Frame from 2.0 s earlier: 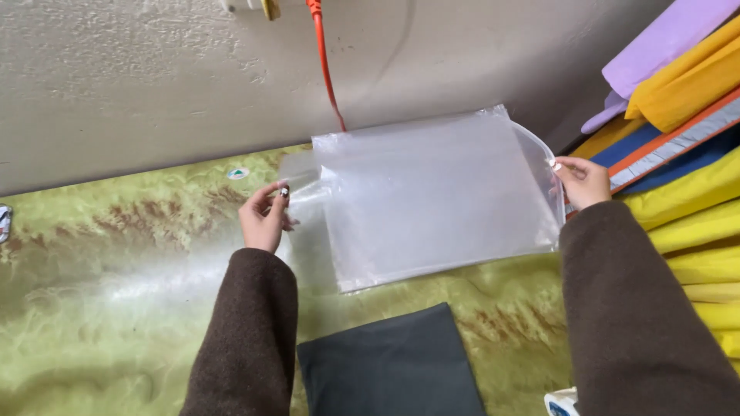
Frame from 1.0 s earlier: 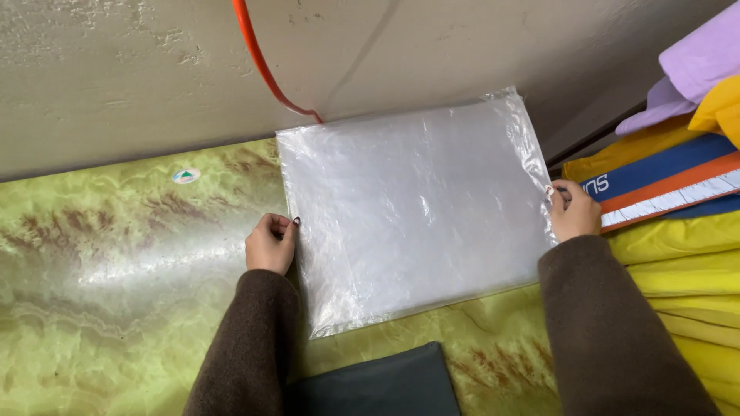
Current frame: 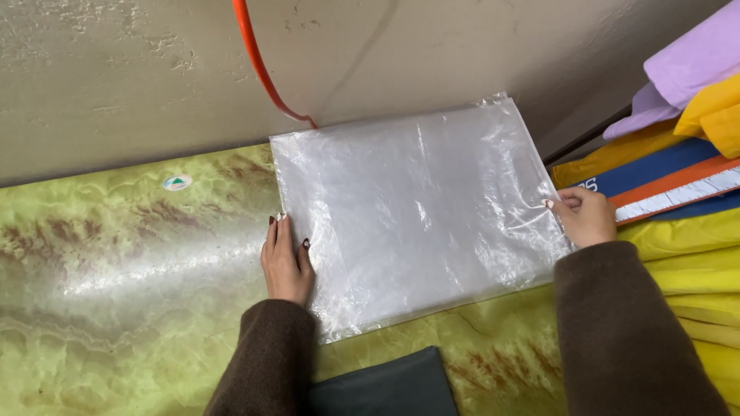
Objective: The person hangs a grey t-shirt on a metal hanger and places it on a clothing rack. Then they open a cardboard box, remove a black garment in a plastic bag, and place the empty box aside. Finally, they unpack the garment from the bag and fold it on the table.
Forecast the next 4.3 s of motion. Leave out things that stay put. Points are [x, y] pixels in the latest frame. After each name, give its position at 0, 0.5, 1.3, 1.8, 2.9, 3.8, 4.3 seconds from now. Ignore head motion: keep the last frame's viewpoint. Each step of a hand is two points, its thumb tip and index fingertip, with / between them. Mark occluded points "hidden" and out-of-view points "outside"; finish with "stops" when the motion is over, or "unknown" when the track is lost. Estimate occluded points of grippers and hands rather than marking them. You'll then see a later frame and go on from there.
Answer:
left hand: [299, 247]/[286, 216] [299, 246]/[288, 216] [348, 286]/[345, 253] [382, 297]/[347, 253] [386, 303]/[330, 257] [386, 294]/[324, 253] [386, 293]/[324, 251]
right hand: [550, 202]/[557, 200] [543, 203]/[553, 219] [369, 275]/[354, 251] [414, 264]/[412, 233] [342, 252]/[318, 239] [371, 169]/[365, 142] [463, 143]/[473, 118]

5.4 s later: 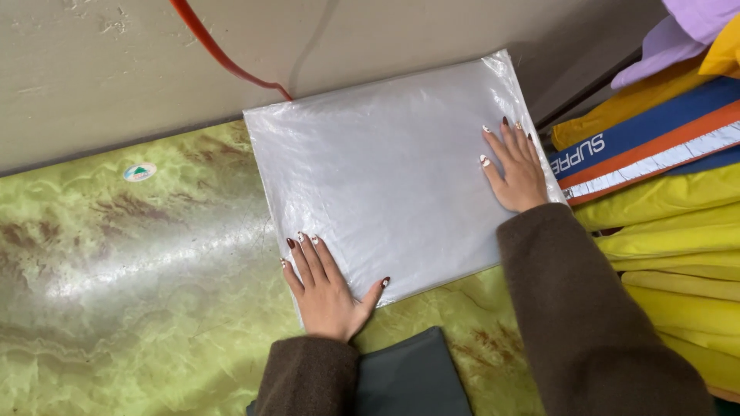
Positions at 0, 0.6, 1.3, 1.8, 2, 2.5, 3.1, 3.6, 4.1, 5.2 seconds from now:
left hand: [384, 279]/[316, 238] [383, 282]/[317, 241] [384, 285]/[317, 240] [305, 272]/[285, 241] [312, 337]/[296, 300] outside/[349, 406] outside outside outside outside
right hand: [485, 159]/[485, 130] [406, 233]/[398, 197] [492, 204]/[497, 172] [494, 197]/[527, 158] [472, 266]/[508, 225] outside/[379, 378] outside/[327, 393] outside outside outside

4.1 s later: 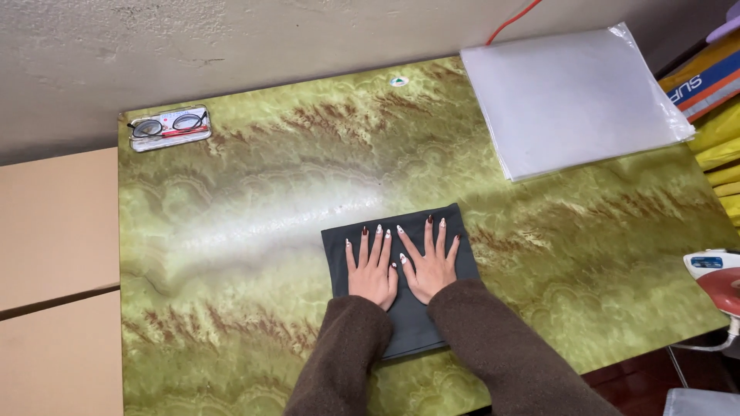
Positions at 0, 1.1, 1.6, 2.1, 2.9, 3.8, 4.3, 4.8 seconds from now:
black folded garment: [402, 287] [402, 287] [402, 287] [405, 274] [430, 263] [414, 279] stops
left hand: [393, 266]/[390, 234] [332, 302]/[325, 275] [328, 320]/[322, 294] [374, 308]/[360, 281] [363, 303]/[348, 275] [393, 292]/[379, 265] [317, 321]/[294, 299] [402, 261]/[401, 231]
right hand: [403, 257]/[398, 232] [372, 327]/[364, 291] [375, 357]/[355, 318] [444, 250]/[456, 245] [582, 259]/[616, 250] [449, 281]/[448, 254] [517, 257]/[517, 231] [414, 250]/[402, 231]

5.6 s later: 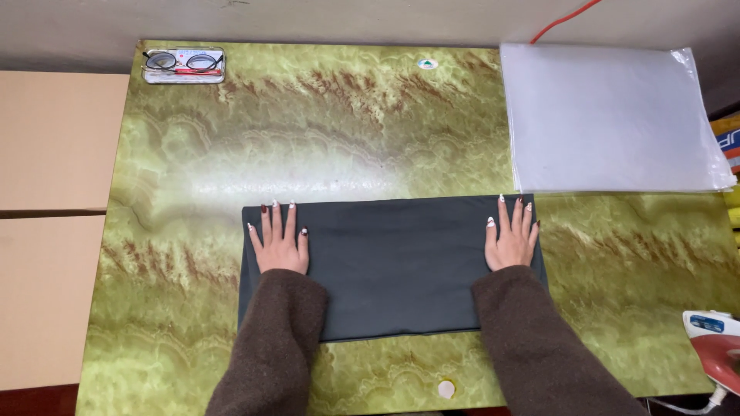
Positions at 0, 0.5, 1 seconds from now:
left hand: [304, 231]/[294, 205] [242, 252]/[237, 251] [272, 301]/[255, 304]
right hand: [490, 224]/[500, 201] [560, 234]/[551, 234] [525, 284]/[541, 282]

